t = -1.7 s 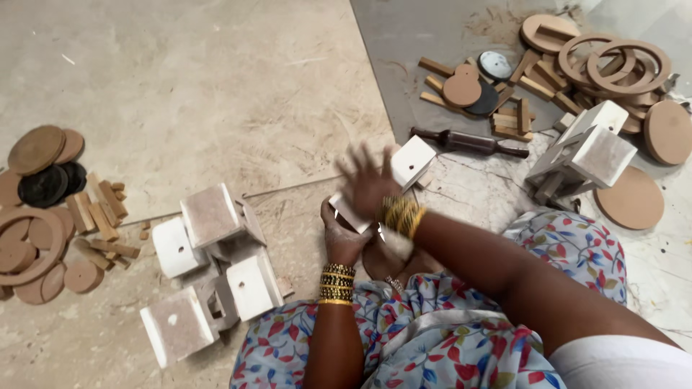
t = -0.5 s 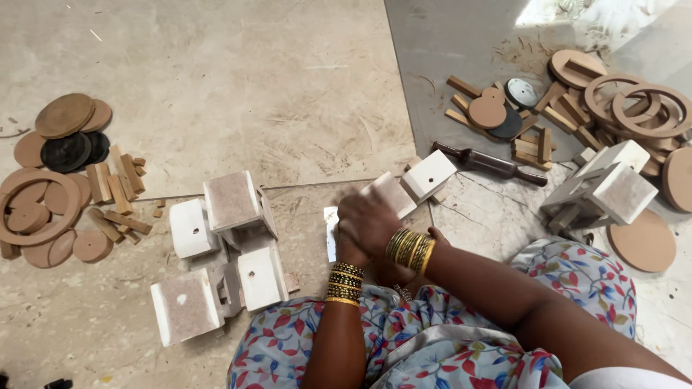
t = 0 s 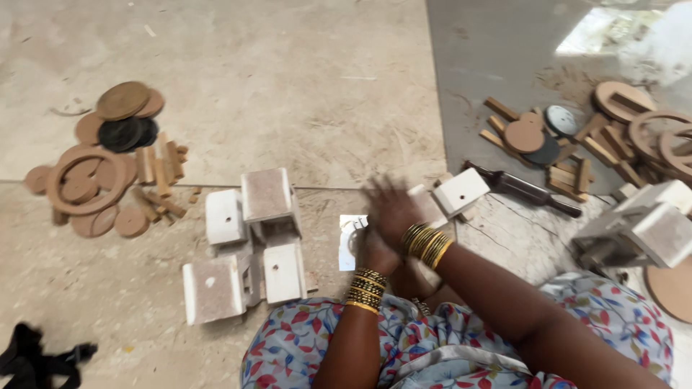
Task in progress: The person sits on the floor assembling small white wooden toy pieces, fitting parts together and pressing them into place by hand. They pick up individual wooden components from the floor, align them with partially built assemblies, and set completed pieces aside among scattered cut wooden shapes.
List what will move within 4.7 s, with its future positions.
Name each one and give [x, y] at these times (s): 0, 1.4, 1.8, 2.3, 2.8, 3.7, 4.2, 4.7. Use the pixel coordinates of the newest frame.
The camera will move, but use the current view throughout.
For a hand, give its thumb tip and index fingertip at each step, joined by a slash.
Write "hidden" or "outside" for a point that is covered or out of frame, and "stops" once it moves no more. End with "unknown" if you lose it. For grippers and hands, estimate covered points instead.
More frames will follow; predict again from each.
white wooden toy engine: [435, 205] [438, 208] [436, 206] [439, 207] [451, 204] [440, 205] stops
left hand: [414, 232]/[395, 207] [424, 248]/[377, 209] [417, 247]/[377, 207] [413, 244]/[373, 207] [400, 236]/[387, 202] [408, 238]/[373, 205] [403, 249]/[370, 210] [399, 243]/[362, 206]
right hand: [370, 214]/[368, 187] [406, 180]/[413, 158] [408, 188]/[414, 161] [391, 204]/[395, 177] [373, 228]/[373, 201] [386, 227]/[386, 198] [378, 223]/[382, 191] [377, 214]/[378, 189]

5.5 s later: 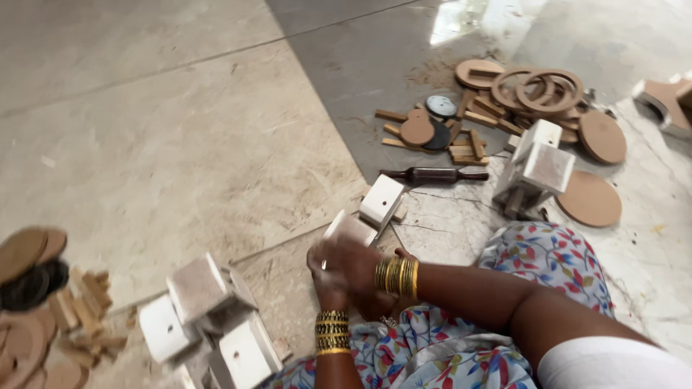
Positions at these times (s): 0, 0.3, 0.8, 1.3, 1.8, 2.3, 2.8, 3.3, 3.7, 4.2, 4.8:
white wooden toy engine: [365, 219] [360, 223] [359, 227] [365, 227] [354, 233] stops
small piece of sandpaper: hidden hidden hidden hidden hidden hidden [417, 234] [413, 240] [402, 212] [399, 226] [397, 234]
left hand: [351, 269]/[311, 247] [356, 261]/[313, 246] [353, 269]/[307, 244] [332, 278]/[302, 262] [341, 314]/[345, 289] [326, 314]/[308, 338] [288, 321]/[253, 338] [296, 323]/[273, 342] [292, 319]/[268, 336] [238, 251]/[191, 258] [282, 244]/[250, 221]
right hand: [324, 273]/[315, 241] [329, 273]/[318, 241] [348, 276]/[330, 255] [433, 225]/[434, 206] [418, 215]/[418, 205] [415, 207]/[412, 198] [413, 215]/[408, 208] [411, 227]/[404, 222] [402, 197]/[393, 193] [394, 204]/[388, 200] [397, 225]/[390, 214]

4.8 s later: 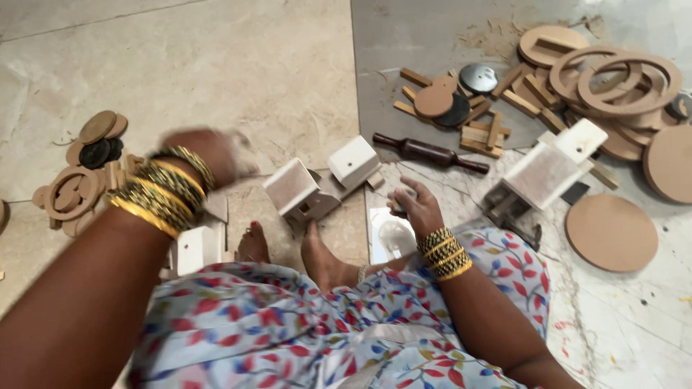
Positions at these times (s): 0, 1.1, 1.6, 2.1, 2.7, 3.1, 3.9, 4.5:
white wooden toy engine: [321, 184] [352, 191] [349, 198] [351, 202] [352, 201] [350, 199] [351, 197] [355, 194]
small piece of sandpaper: [399, 202] [422, 227] hidden hidden hidden hidden hidden hidden
left hand: [257, 171]/[242, 144] [314, 231]/[314, 170] [319, 233]/[314, 179] [316, 235]/[315, 187] [320, 232]/[317, 185] [322, 230]/[318, 185] stops
right hand: [399, 192]/[401, 181] [419, 218]/[422, 212] [384, 171]/[385, 154] [369, 189]/[374, 166] [378, 182]/[381, 159] [380, 182]/[380, 162] [378, 176]/[373, 157] [371, 187]/[365, 165]

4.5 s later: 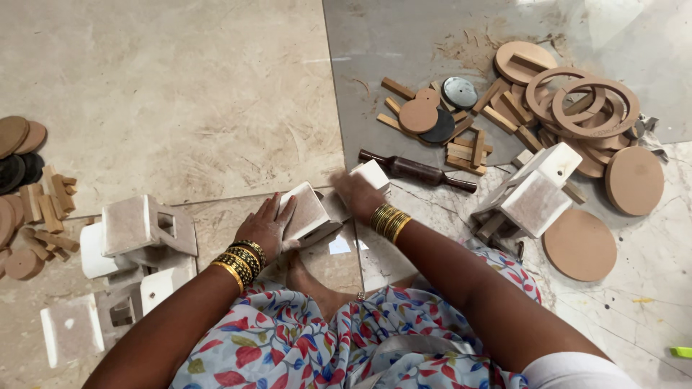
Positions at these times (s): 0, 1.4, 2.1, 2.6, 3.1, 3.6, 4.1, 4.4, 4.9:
white wooden toy engine: [330, 205] [328, 207] [328, 203] [326, 202] [329, 205] [328, 205] [334, 195] [335, 195] [322, 190]
left hand: [301, 245]/[293, 196] [288, 243]/[283, 195] [289, 241]/[281, 194] [295, 238]/[288, 192] [297, 242]/[289, 195] [299, 238]/[291, 194] [307, 232]/[297, 184] [321, 229]/[302, 173] [315, 218]/[296, 157]
right hand: [344, 195]/[336, 172] [344, 190]/[338, 180] [347, 188]/[339, 175] [362, 180]/[358, 167] [358, 192]/[352, 181] [355, 180]/[349, 163] [369, 196]/[356, 185] [398, 200]/[401, 192] [395, 201]/[393, 194]

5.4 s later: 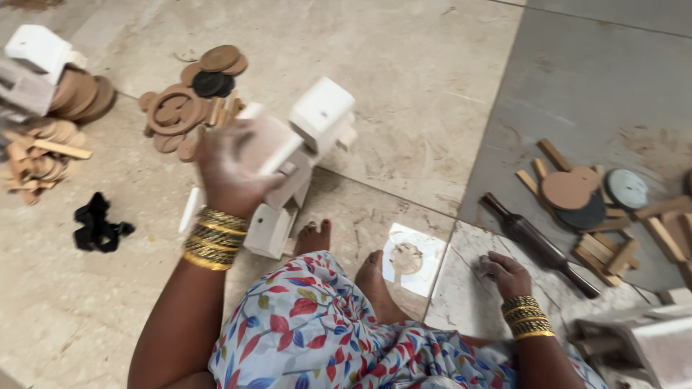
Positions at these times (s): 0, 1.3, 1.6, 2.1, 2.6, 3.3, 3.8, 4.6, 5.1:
white wooden toy engine: [292, 135] [178, 223] stops
dark wooden rolling pin: [538, 244] [538, 244] [538, 244] [538, 244] [538, 244] [532, 243] [550, 233] [684, 279] outside
left hand: [287, 170]/[250, 126] [188, 241]/[146, 234] [179, 189]/[154, 183] [346, 180]/[349, 148] [347, 267]/[358, 238] [348, 267]/[353, 243] [360, 271]/[368, 243] [381, 266]/[387, 237] [388, 263]/[393, 234]
right hand: [487, 259]/[487, 250] [476, 260]/[475, 251] [490, 252]/[483, 243] [481, 251]/[482, 243] [505, 253]/[510, 251] [554, 265]/[562, 252] [549, 270]/[550, 270] [595, 256]/[599, 255] [677, 292]/outside

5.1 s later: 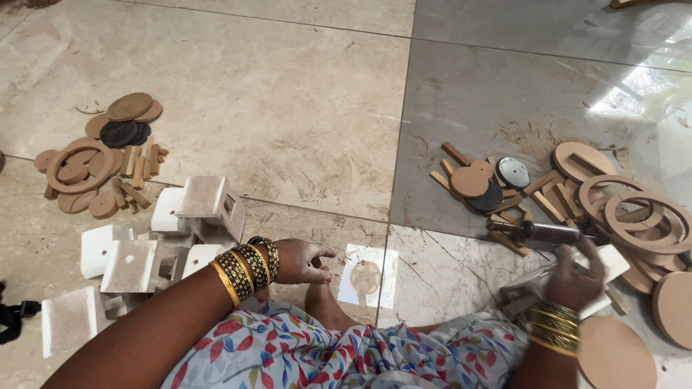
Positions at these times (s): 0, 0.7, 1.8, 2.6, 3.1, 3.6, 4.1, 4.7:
white wooden toy engine: [562, 283] [562, 281] [437, 249] [379, 260] [376, 260] [388, 253] [398, 265] [390, 256]
small piece of sandpaper: hidden hidden [472, 262] [385, 299] [388, 297] [415, 281] hidden hidden
left hand: [329, 280]/[331, 252] [334, 273]/[336, 245] [325, 277]/[328, 248] [348, 284]/[343, 253] [355, 279]/[345, 265] [371, 270]/[361, 257] [400, 285]/[384, 263] [382, 280]/[362, 271]
right hand: [563, 250]/[581, 242] [590, 288]/[576, 297] [481, 232]/[471, 228] [372, 298]/[373, 289] [372, 297]/[374, 297] [400, 280]/[404, 277] [404, 268]/[404, 246] [368, 284]/[371, 256]

